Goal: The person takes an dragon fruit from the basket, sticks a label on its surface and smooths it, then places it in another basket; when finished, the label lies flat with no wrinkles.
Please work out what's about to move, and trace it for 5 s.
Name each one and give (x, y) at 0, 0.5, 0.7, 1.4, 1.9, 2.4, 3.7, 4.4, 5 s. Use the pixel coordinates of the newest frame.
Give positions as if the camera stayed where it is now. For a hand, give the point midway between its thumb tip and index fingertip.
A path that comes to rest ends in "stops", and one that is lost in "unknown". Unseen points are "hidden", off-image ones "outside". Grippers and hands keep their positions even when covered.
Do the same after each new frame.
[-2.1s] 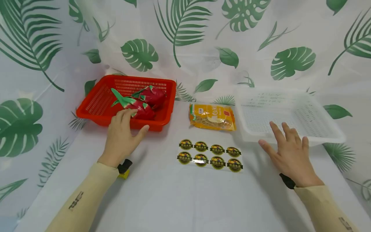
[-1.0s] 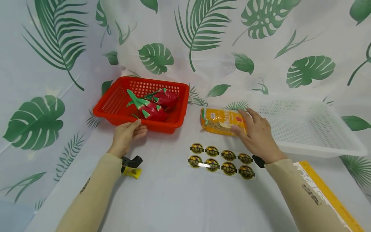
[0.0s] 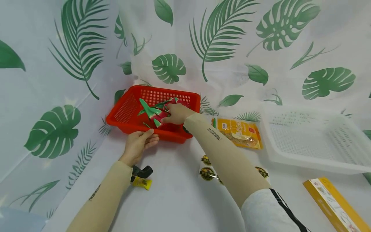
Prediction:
red dragon fruit with green tips: (163, 120) (157, 116) (156, 117) (157, 119) (162, 117) (173, 113) (218, 158) (233, 202) (246, 222)
left hand: (161, 131) (161, 132) (160, 132) (161, 132) (161, 133) (161, 132) (163, 129) (164, 129) (183, 138)
right hand: (171, 115) (164, 119) (163, 121) (166, 124) (169, 121) (180, 115) (227, 161) (245, 204) (257, 224)

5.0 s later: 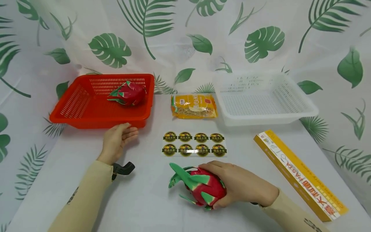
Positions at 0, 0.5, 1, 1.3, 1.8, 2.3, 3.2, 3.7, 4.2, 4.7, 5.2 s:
round gold and black label: (170, 137) (170, 137) (170, 137) (170, 137) (170, 137) (170, 136) (170, 135) (170, 136) (170, 136) (173, 133) (183, 136)
left hand: (137, 124) (165, 135) (172, 138) (173, 138) (174, 138) (175, 138) (172, 138) stops
right hand: (209, 186) (212, 179) (199, 139) (184, 131) (177, 133) unknown

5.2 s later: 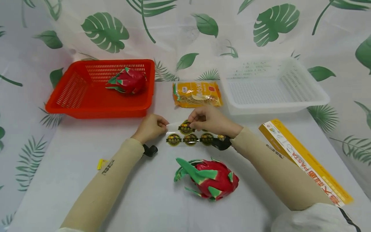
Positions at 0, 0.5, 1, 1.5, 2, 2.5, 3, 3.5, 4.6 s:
red dragon fruit with green tips: (214, 180) (214, 180) (214, 180) (214, 180) (217, 179) (214, 178) (210, 170) (207, 166) (200, 155)
round gold and black label: (186, 128) (210, 140) (230, 163) (236, 184) (237, 195) (234, 193) (227, 184) (225, 177) (216, 160)
left hand: (173, 127) (173, 128) (176, 127) (206, 146) (235, 193) (230, 196) (222, 188) (220, 181) (216, 163)
right hand: (196, 125) (222, 138) (243, 159) (249, 179) (247, 189) (244, 189) (239, 184) (236, 176) (229, 167)

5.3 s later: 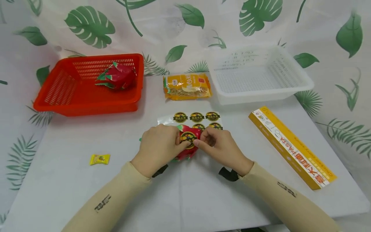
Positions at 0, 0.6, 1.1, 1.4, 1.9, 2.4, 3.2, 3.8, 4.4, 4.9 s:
red dragon fruit with green tips: (183, 142) (183, 142) (183, 142) (183, 142) (182, 142) (182, 142) (181, 142) (183, 144) (185, 144) (194, 123)
round gold and black label: (188, 139) (188, 140) (187, 139) (187, 140) (186, 140) (186, 139) (188, 140) (188, 142) (190, 142) (199, 119)
left hand: (188, 146) (186, 144) (185, 143) (186, 146) (184, 141) (183, 139) (186, 136) (191, 141) (194, 142) (203, 122)
right hand: (204, 144) (204, 143) (203, 144) (204, 143) (202, 138) (204, 140) (227, 109) (261, 97) (277, 93) (280, 93)

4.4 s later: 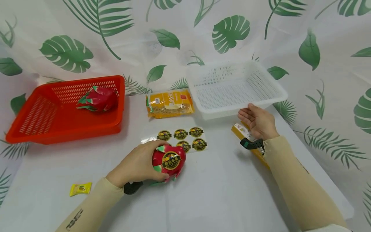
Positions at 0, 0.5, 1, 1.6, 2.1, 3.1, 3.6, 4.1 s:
red dragon fruit with green tips: (168, 162) (175, 140) (202, 104) (229, 89) (228, 89) (224, 84) stops
round gold and black label: (171, 160) (178, 138) (208, 98) (239, 83) (238, 84) (231, 78) stops
left hand: (176, 159) (183, 139) (209, 102) (236, 84) (237, 86) (230, 81) (227, 81) (214, 77)

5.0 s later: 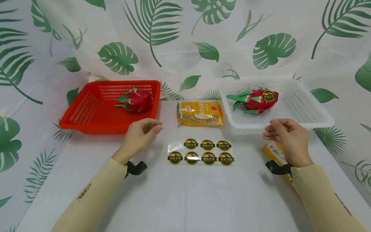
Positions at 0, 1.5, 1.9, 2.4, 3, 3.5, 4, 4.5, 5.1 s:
red dragon fruit with green tips: (137, 100) (137, 100) (137, 100) (137, 100) (133, 100) (132, 101) (130, 101) (130, 96) (144, 99)

